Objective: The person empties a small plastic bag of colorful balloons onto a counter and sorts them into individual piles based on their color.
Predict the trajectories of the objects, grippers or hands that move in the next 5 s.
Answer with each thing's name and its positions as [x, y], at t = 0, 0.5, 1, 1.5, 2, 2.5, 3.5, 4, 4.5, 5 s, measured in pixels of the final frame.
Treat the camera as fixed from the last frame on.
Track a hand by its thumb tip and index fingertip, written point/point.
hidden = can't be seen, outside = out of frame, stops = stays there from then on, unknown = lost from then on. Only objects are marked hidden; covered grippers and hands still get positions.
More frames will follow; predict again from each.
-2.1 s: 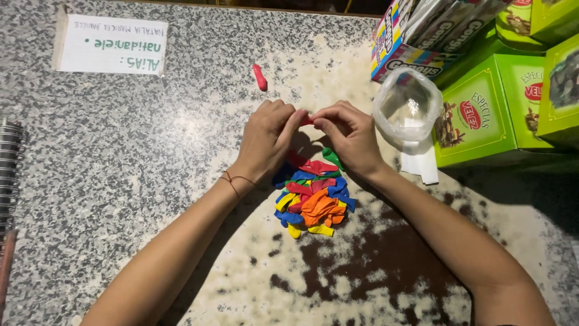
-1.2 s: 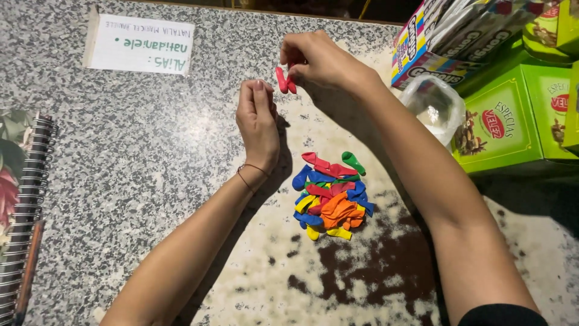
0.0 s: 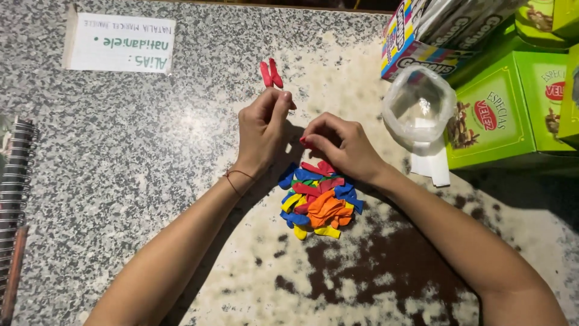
red balloon: [306, 141] [297, 154] [300, 155] [317, 121] [328, 109] [318, 117] [310, 118] [315, 120] [318, 118] [316, 123]
blue balloon: [288, 176] [288, 176] [294, 162] [309, 126] [323, 133] [317, 178] stops
left hand: [287, 92]/[294, 107] [298, 101]/[301, 113] [295, 99]/[300, 112] [333, 136]/[322, 133] [333, 146]/[325, 147] [329, 131]/[319, 142] [319, 121]/[311, 127] [322, 132]/[308, 133] [320, 128]/[314, 130] [323, 131]/[310, 136]
right hand: [305, 137]/[303, 137] [303, 141]/[301, 141] [299, 155]/[298, 152] [316, 120]/[321, 115] [334, 104]/[334, 99] [320, 119]/[324, 105] [317, 120]/[311, 115] [318, 119]/[317, 121] [318, 119]/[313, 116] [315, 123]/[310, 118]

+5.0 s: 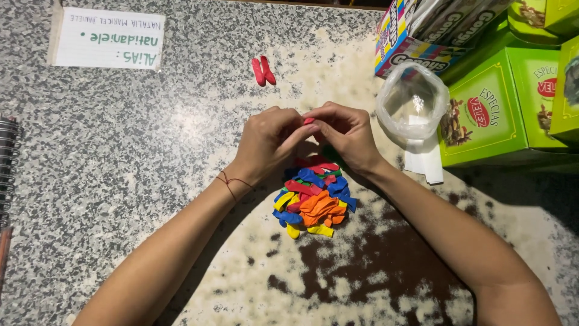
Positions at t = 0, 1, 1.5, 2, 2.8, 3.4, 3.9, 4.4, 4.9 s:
red balloon: [308, 120] [303, 115] [286, 104] [288, 105] [269, 65] [264, 70] stops
green balloon: [333, 158] [333, 158] [333, 158] [333, 158] [333, 158] [333, 158] [320, 139] [307, 120] [304, 127]
left hand: [316, 129]/[302, 133] [307, 117]/[293, 137] [248, 84]/[258, 113] [242, 80]/[254, 99] [240, 78]/[256, 97] [241, 79]/[256, 97] [280, 92]/[284, 110] [312, 118]/[301, 115] [306, 110]/[299, 113]
right hand: [308, 120]/[303, 115] [305, 123]/[304, 120] [323, 115]/[321, 110] [290, 101]/[292, 97] [275, 93]/[256, 81] [295, 97]/[283, 88] [324, 156]/[327, 149] [298, 113]/[300, 101] [300, 116]/[303, 95]

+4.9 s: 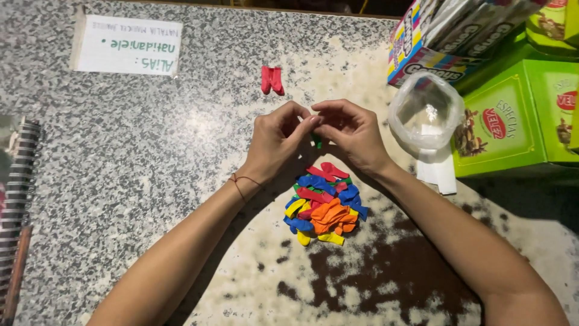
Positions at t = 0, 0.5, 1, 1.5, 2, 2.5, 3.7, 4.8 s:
green balloon: [317, 136] [319, 123] [321, 129] [318, 128] [322, 120] [324, 119] [325, 112] [318, 118]
left hand: [319, 119]/[313, 122] [324, 129]/[313, 126] [320, 125]/[317, 129] [315, 122]/[310, 130] [272, 74]/[271, 58] [217, 52]/[211, 13] [331, 124]/[322, 98] [327, 121]/[315, 123]
right hand: [313, 125]/[317, 104] [318, 117]/[318, 112] [321, 113]/[318, 112] [317, 113]/[316, 115] [325, 106]/[324, 107] [327, 107]/[328, 106] [324, 109]/[324, 107] [317, 119]/[312, 115]

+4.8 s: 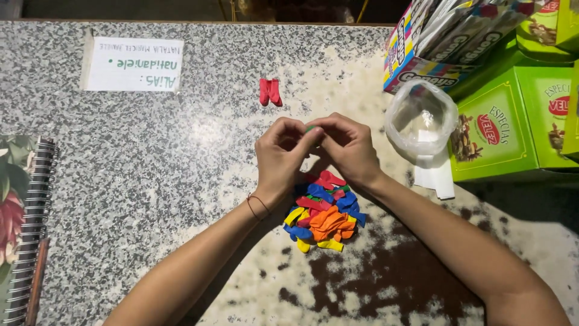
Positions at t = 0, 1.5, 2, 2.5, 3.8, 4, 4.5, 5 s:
green balloon: [311, 129] [352, 120] [352, 105] stops
red balloon: [332, 178] [332, 178] [332, 178] [328, 179] [321, 133] [317, 128] [314, 127] [317, 131]
left hand: [323, 130]/[312, 132] [293, 116]/[289, 110] [291, 117]/[289, 111] [292, 117]/[291, 113] [323, 129]/[321, 124] [316, 125]/[318, 121] [315, 126]/[315, 127] [317, 131]/[316, 127]
right hand: [314, 128]/[308, 124] [356, 116]/[347, 103] [351, 104]/[349, 92] [322, 181]/[326, 175] [320, 122]/[319, 109] [318, 120]/[314, 118] [321, 122]/[319, 128] [313, 134]/[315, 124]

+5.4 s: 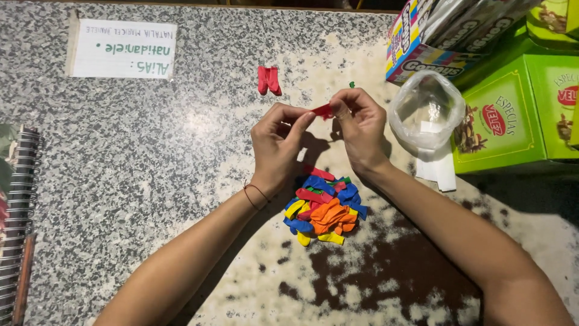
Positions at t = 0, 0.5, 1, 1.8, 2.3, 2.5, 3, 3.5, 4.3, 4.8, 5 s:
red balloon: [322, 111] [313, 113] [304, 116] [260, 82] stops
red balloon: [319, 173] [319, 173] [319, 173] [319, 173] [319, 173] [313, 169] [321, 118] [328, 118] [312, 120] [328, 109] [325, 99]
left hand: [313, 113]/[311, 111] [322, 118]/[312, 114] [305, 108]/[299, 113] [311, 116]/[300, 153] [286, 98]/[305, 127] [286, 94]/[309, 125] [309, 106]/[308, 115] [322, 117]/[319, 116] [314, 107]/[309, 108] [328, 116]/[322, 115] [330, 118]/[325, 120]
right hand: [332, 97]/[332, 102] [311, 115]/[311, 115] [310, 119]/[308, 116] [263, 79]/[261, 76] [322, 148]/[322, 141] [310, 167]/[313, 151] [318, 115]/[321, 110] [330, 108]/[329, 110] [313, 125]/[313, 119] [329, 110]/[327, 107] [329, 92]/[326, 83]

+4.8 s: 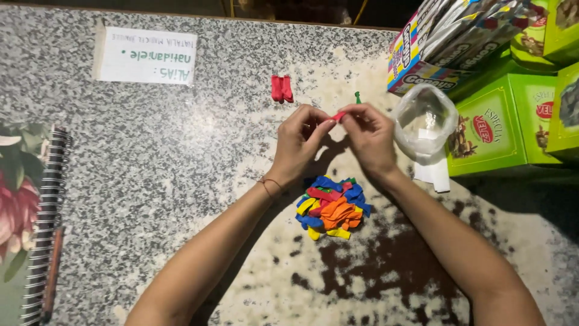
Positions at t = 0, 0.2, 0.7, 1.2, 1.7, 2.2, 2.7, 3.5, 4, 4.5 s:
blue balloon: [327, 184] [327, 184] [327, 184] [327, 184] [329, 144] [334, 139] [332, 135] [325, 130] [330, 126] [348, 119]
red balloon: [338, 117] [335, 108] [294, 89] stops
left hand: [338, 123]/[333, 122] [341, 125]/[336, 127] [335, 127]/[323, 147] [305, 103]/[318, 126] [319, 110]/[327, 133] [335, 120]/[332, 139] [328, 119]/[324, 145] [311, 110]/[307, 140] [338, 124]/[323, 148] [291, 100]/[308, 132]
right hand: [339, 118]/[337, 115] [339, 101]/[337, 94] [296, 80]/[291, 84] [326, 165]/[326, 148] [329, 155]/[326, 147] [330, 125]/[331, 124] [331, 121]/[329, 122] [326, 149]/[328, 144] [336, 126]/[338, 123] [357, 125]/[357, 118]

